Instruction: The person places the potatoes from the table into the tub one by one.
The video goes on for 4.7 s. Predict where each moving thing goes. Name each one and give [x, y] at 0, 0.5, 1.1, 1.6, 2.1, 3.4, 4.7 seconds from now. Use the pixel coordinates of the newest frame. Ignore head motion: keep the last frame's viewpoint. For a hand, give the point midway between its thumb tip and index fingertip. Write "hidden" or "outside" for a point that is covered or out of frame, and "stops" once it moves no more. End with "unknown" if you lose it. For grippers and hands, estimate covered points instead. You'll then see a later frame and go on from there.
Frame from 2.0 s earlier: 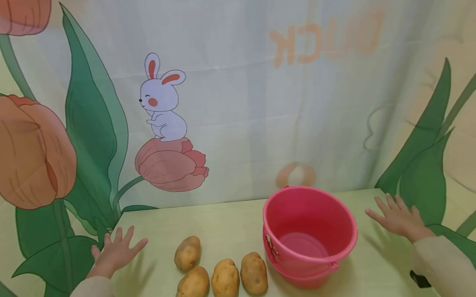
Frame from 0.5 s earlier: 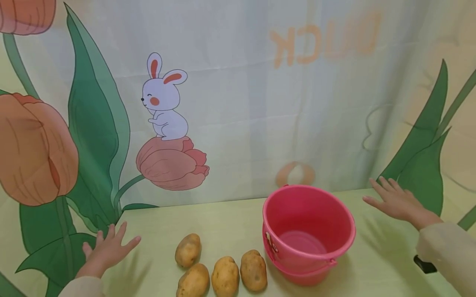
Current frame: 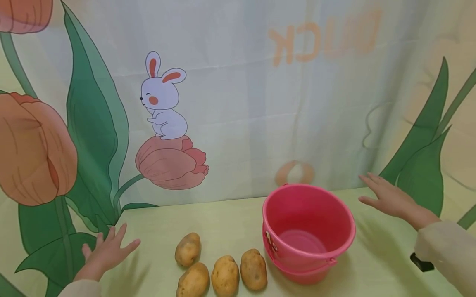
right hand: [349, 185] [345, 187] [341, 188] [334, 191] [330, 193] stops

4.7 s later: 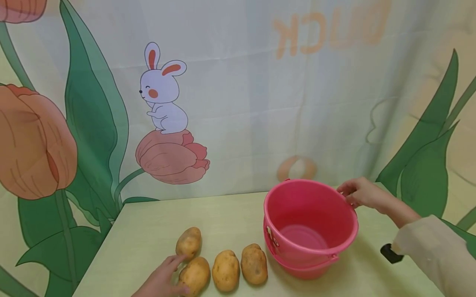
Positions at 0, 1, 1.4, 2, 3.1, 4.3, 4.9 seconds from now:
large yellow potato: [194, 276] [195, 275] [195, 273] [196, 262] [207, 244] [214, 231] [218, 224]
left hand: [195, 261] [199, 267] [199, 265] [199, 253] [208, 238] [214, 226] [218, 218]

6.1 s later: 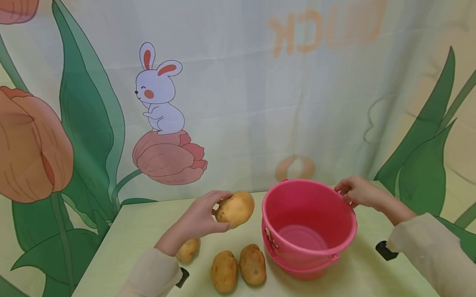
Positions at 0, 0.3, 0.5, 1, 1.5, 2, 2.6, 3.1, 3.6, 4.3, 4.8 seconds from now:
large yellow potato: [235, 210] [240, 208] [245, 206] [257, 201] [268, 199] [277, 202] [289, 206] [297, 211] [303, 215] [308, 221] [309, 228]
left hand: [234, 205] [239, 203] [244, 201] [254, 197] [264, 195] [274, 197] [283, 202] [291, 207] [297, 210] [302, 216] [303, 221]

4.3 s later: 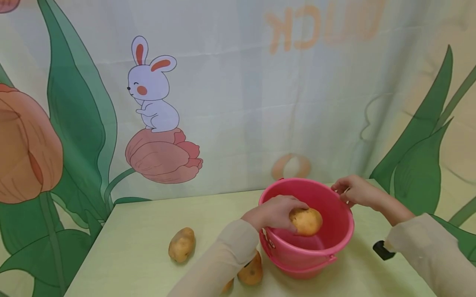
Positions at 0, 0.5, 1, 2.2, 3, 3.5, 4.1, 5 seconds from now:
large yellow potato: [305, 221] [306, 228] [304, 235] [291, 242] stops
left hand: [298, 215] [300, 221] [298, 225] [300, 222] [294, 218] [285, 220] [274, 217] [245, 209]

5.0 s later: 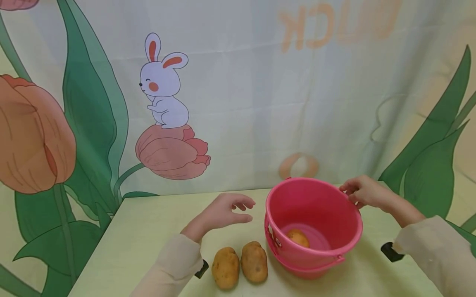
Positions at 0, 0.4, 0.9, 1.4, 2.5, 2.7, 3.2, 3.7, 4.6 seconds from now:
left hand: [252, 207] [237, 205] [224, 209] [217, 212] [204, 222] [201, 221] [197, 222] [192, 224] [191, 229]

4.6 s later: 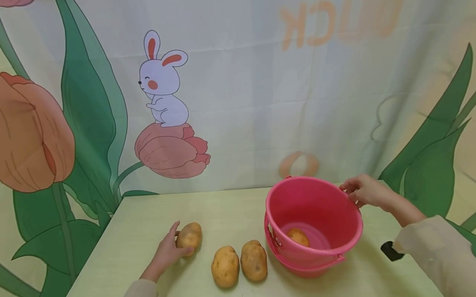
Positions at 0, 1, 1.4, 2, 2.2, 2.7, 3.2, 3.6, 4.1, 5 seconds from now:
yellow potato with gray patch: [189, 238] [194, 236] [196, 232] [200, 227] [203, 225] [208, 224] [218, 219] [223, 217] [232, 212] [247, 204]
left hand: [191, 228] [197, 228] [199, 225] [203, 220] [204, 219] [210, 218] [219, 215] [222, 211] [231, 209] [246, 201]

